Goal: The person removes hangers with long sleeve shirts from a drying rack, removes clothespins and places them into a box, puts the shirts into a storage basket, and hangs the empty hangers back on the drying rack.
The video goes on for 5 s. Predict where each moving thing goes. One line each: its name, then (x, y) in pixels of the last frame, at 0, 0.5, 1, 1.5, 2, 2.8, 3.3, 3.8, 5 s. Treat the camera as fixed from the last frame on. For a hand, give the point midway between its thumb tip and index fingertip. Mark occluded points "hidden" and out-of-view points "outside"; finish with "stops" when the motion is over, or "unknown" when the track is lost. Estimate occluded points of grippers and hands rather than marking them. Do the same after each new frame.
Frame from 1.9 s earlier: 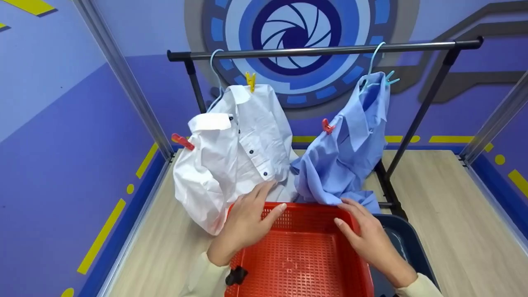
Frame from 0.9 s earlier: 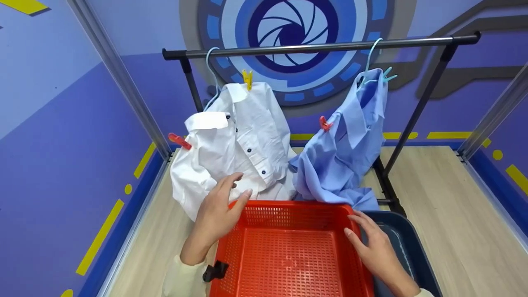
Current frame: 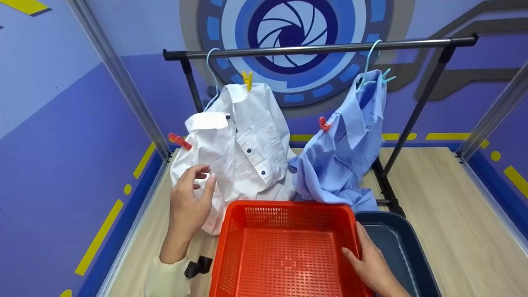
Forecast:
left hand: (216, 175) (202, 167) (190, 160) (184, 155) (182, 154) (194, 148) (199, 151) (204, 155) (198, 158)

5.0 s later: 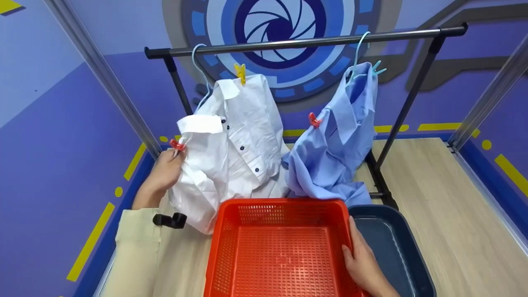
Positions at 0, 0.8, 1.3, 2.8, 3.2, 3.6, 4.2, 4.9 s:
white long sleeve shirt: (226, 151) (225, 148) (227, 146) (236, 157) (239, 160) (242, 162) (245, 167) (251, 170)
light blue hanger: (207, 86) (201, 83) (206, 80) (215, 101) (219, 106) (225, 111) (231, 122) (245, 134)
yellow clothespin: (240, 73) (236, 66) (242, 63) (259, 81) (267, 86) (274, 93) (282, 104) (298, 116)
red clothespin: (177, 145) (171, 145) (172, 145) (173, 168) (174, 173) (177, 176) (182, 183) (192, 193)
left hand: (187, 159) (186, 157) (185, 158) (194, 171) (197, 175) (202, 180) (210, 195) (221, 204)

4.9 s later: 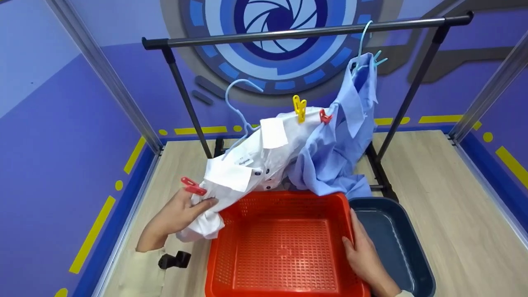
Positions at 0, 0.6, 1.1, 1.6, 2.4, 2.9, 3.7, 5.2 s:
white long sleeve shirt: (252, 163) (256, 169) (265, 173) (268, 176) (272, 180) stops
light blue hanger: (246, 126) (259, 142) (276, 161) (290, 173) (298, 209) (302, 215) (303, 218) (298, 210)
yellow clothespin: (299, 108) (312, 122) (327, 138) (336, 153) (340, 171) (341, 174) (338, 174) (333, 177)
red clothespin: (193, 186) (199, 198) (208, 211) (213, 221) (217, 231) stops
left hand: (222, 197) (226, 206) (227, 221) (222, 225) (228, 214) (224, 211) stops
right hand: (350, 225) (349, 225) (348, 225) (348, 224) (358, 200) (357, 191) (348, 189) (348, 194)

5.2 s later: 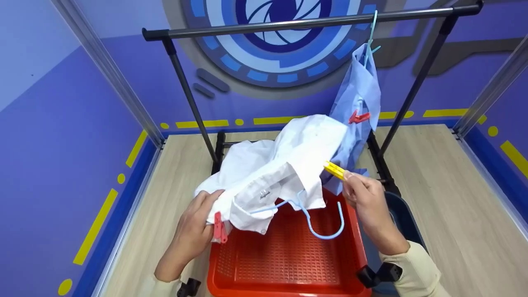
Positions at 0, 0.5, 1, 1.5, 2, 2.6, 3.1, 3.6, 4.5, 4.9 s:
white long sleeve shirt: (272, 173) (269, 172) (266, 170) (263, 167) (261, 166) (259, 164) (259, 164) (257, 163) stops
light blue hanger: (300, 204) (298, 195) (296, 188) (290, 178) (285, 173) (278, 161) (277, 160) (274, 154) (268, 139) (268, 136)
yellow clothespin: (336, 171) (336, 174) (345, 179) (360, 182) (365, 187) (362, 204) (364, 210) (363, 212) (360, 216) (360, 216)
red clothespin: (219, 228) (222, 225) (223, 223) (221, 220) (219, 218) (216, 217) (217, 216) (217, 215) (221, 211) (230, 208)
right hand: (351, 188) (353, 192) (359, 195) (371, 196) (372, 201) (362, 213) (363, 217) (363, 217) (370, 201) (362, 193)

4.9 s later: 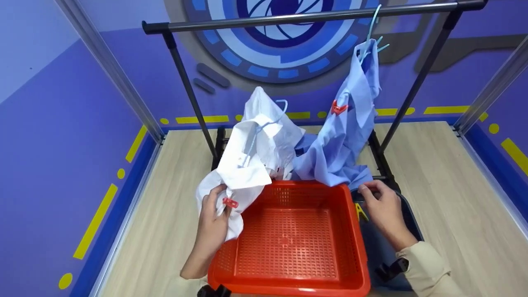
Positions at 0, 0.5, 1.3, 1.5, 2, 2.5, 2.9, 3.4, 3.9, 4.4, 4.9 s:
white long sleeve shirt: (254, 157) (254, 160) (251, 165) (251, 165) (250, 168) (249, 170) (249, 172) (248, 175) stops
light blue hanger: (268, 132) (280, 138) (290, 143) (289, 143) (289, 146) (289, 147) (289, 146) (283, 142) (278, 141) (275, 139) (273, 139)
red clothespin: (230, 203) (246, 209) (258, 215) (260, 215) (261, 215) (261, 216) (261, 216) (265, 216) (275, 206) (294, 195) (308, 191)
left hand: (233, 198) (244, 205) (254, 210) (255, 210) (257, 210) (257, 212) (259, 213) (256, 214) stops
right hand: (362, 189) (337, 192) (290, 217) (284, 224) (273, 228) (274, 228) (276, 227) (280, 227) (290, 218) (307, 207) (321, 204)

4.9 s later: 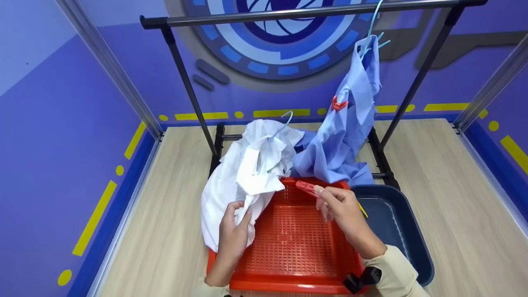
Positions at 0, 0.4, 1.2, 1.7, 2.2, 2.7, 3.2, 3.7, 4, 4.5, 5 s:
red clothespin: (308, 188) (325, 187) (347, 188) (356, 189) (360, 190) (363, 194) (362, 201) (363, 204) (364, 214) (361, 220) hidden
right hand: (320, 201) (337, 199) (359, 202) (366, 201) (369, 201) (370, 206) (370, 212) (368, 214) (365, 220) (364, 228) (367, 230)

